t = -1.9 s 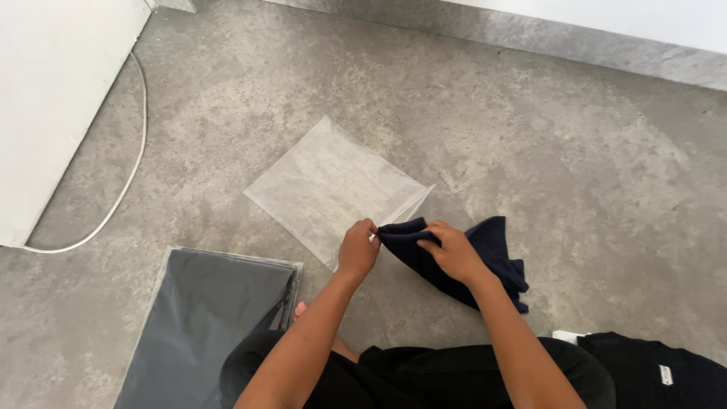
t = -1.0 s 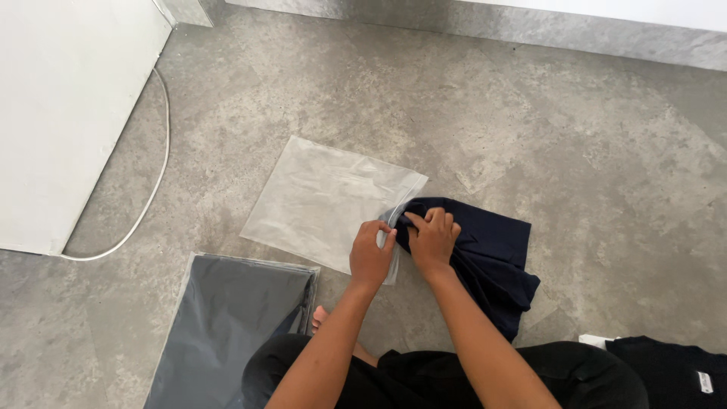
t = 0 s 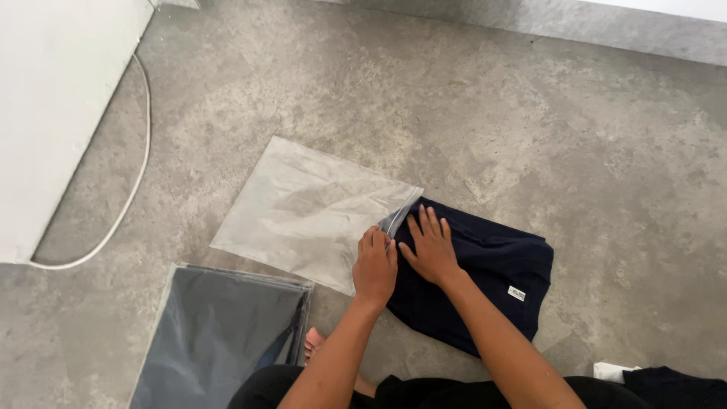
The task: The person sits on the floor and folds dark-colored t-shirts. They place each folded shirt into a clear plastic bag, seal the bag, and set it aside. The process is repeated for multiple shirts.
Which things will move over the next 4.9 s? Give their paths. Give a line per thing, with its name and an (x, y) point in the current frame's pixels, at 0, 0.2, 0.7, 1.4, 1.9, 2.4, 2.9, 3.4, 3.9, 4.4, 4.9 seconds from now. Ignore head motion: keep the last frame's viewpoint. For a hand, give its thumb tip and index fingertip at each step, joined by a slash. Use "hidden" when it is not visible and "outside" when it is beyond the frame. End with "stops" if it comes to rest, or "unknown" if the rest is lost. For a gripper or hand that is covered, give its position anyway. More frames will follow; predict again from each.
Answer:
navy folded t-shirt: (468, 270) (460, 271) (456, 262) (446, 264) (424, 270) (427, 267) (443, 278) (446, 289) (452, 281) (457, 262) (454, 268)
clear plastic bag: (316, 214) (314, 213) (322, 204) (334, 178) (389, 135) (391, 138) (424, 158) (447, 178) (452, 170) (464, 153) (450, 159)
left hand: (394, 242)/(387, 247) (399, 245)/(392, 249) (405, 252)/(395, 250) (370, 258)/(358, 262) (368, 203)/(344, 197) (358, 206)/(352, 207) (379, 230)/(372, 234) (391, 233)/(382, 233) (397, 232)/(389, 231) (402, 209)/(383, 205) (407, 222)/(395, 224)
right hand: (399, 247)/(401, 222) (394, 249)/(397, 225) (397, 230)/(400, 195) (465, 227)/(471, 223) (466, 230)/(482, 232) (468, 190)/(471, 189) (487, 228)/(491, 228) (491, 245)/(500, 247) (495, 247)/(497, 246) (499, 237)/(501, 237) (512, 227)/(517, 227)

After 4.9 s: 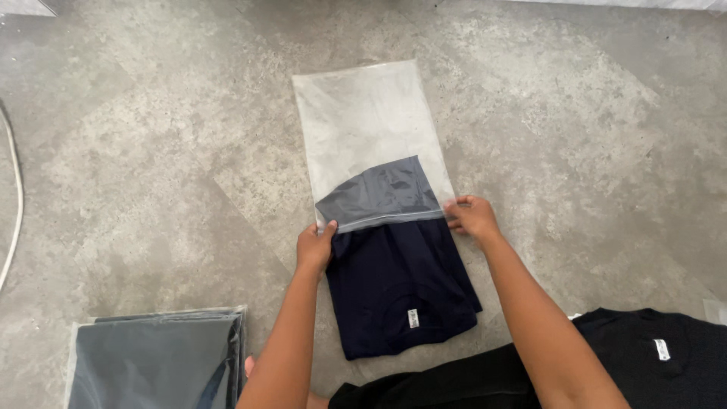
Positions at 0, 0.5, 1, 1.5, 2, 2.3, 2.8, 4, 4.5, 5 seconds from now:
navy folded t-shirt: (395, 258) (385, 259) (389, 265) (392, 278) (396, 285) (396, 263) (396, 253) (397, 274) (393, 258) (391, 239)
clear plastic bag: (370, 145) (359, 148) (367, 153) (368, 164) (382, 177) (378, 160) (380, 167) (384, 215) stops
left hand: (337, 221)/(328, 224) (325, 229)/(306, 222) (317, 240)/(319, 250) (331, 256)/(321, 254) (331, 255)/(325, 254) (332, 244)/(326, 245) (337, 248)/(330, 248) (340, 299)/(331, 296) stops
right hand: (446, 205)/(452, 202) (427, 234)/(429, 233) (431, 264)/(433, 260) (443, 216)/(454, 213) (440, 253)/(444, 249) (442, 235)/(447, 232) (444, 239)/(448, 237) (455, 284)/(455, 277) (455, 293)/(454, 285) (454, 285)/(458, 278)

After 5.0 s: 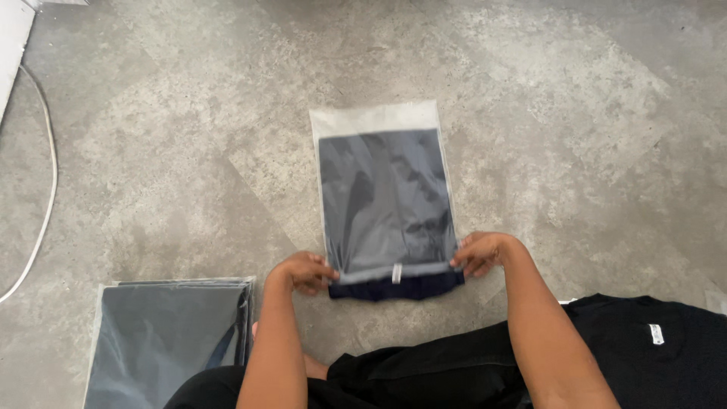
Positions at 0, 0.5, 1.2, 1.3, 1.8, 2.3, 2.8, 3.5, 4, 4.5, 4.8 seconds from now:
navy folded t-shirt: (387, 214) (384, 188) (375, 160) (376, 163) (377, 163) (372, 202) stops
clear plastic bag: (384, 191) (382, 171) (375, 161) (376, 165) (378, 168) (372, 207) stops
left hand: (339, 275)/(332, 273) (332, 254)/(327, 253) (329, 245)/(326, 243) (330, 248)/(328, 247) (325, 250)/(321, 247) (391, 265)/(378, 254) (360, 200)/(346, 170) (359, 173)/(349, 147) (365, 242)/(350, 208) (376, 294)/(360, 282) (422, 287)/(417, 295)
right hand: (450, 265)/(455, 259) (446, 247)/(449, 247) (439, 228)/(439, 229) (438, 233)/(439, 234) (439, 240)/(443, 238) (403, 253)/(409, 228) (378, 196)/(387, 169) (363, 181)/(372, 145) (374, 255)/(386, 217) (423, 264)/(442, 252) (440, 282)/(444, 282)

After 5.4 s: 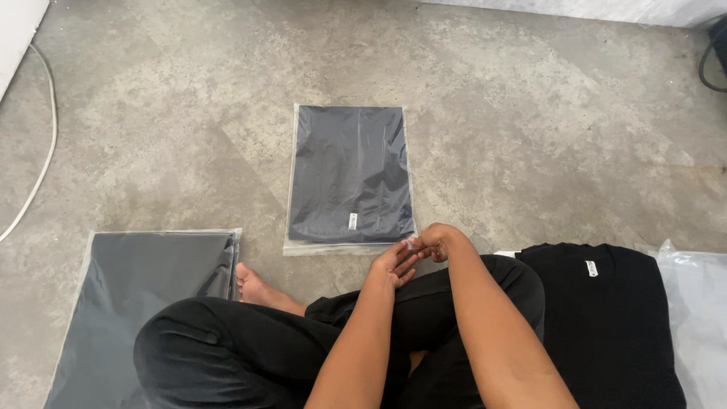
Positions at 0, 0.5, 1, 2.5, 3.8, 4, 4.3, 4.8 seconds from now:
left hand: (407, 241)/(406, 246) (406, 242)/(401, 247) (401, 241)/(396, 248) (387, 242)/(383, 249) (384, 244)/(381, 250) (381, 244)/(379, 250) (373, 246)/(371, 252) (363, 247)/(357, 256)

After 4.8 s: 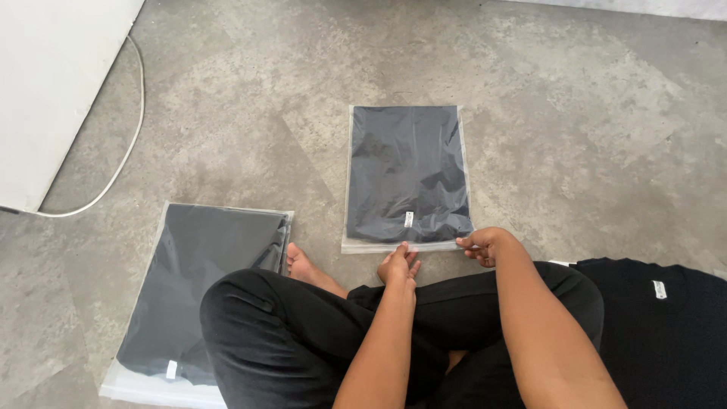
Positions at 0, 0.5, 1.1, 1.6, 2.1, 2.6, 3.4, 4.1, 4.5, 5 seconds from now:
navy folded t-shirt: (408, 173) (407, 175) (406, 174) (406, 184) (406, 184) (406, 184) (406, 184) (402, 193) (303, 171) (227, 269)
clear plastic bag: (408, 177) (407, 179) (406, 179) (406, 188) (406, 188) (406, 188) (406, 188) (402, 198) (304, 175) (227, 273)
left hand: (404, 244)/(396, 252) (392, 245)/(385, 253) (385, 241)/(384, 260) (401, 204)/(388, 176) (402, 200)/(389, 171) (402, 201)/(388, 170) (392, 199)/(378, 169) (358, 207)/(349, 203) (194, 138)/(188, 139) (162, 316)/(120, 290)
right hand: (457, 245)/(465, 246) (459, 244)/(466, 246) (452, 244)/(476, 239) (402, 201)/(417, 185) (388, 127)/(408, 105) (397, 137)/(417, 116) (405, 203)/(423, 174) (432, 212)/(441, 208) (312, 169)/(319, 154) (206, 345)/(240, 271)

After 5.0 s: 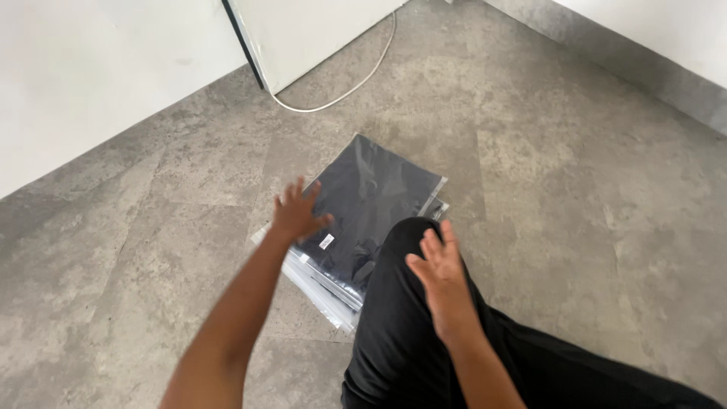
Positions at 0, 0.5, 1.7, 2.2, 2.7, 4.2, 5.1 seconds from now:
left hand: (332, 221)/(315, 185) (351, 294)/(347, 249) (701, 251)/(700, 236) outside outside outside (695, 269)/(661, 252)
right hand: (413, 258)/(446, 225) (507, 272)/(527, 245) outside outside outside outside outside

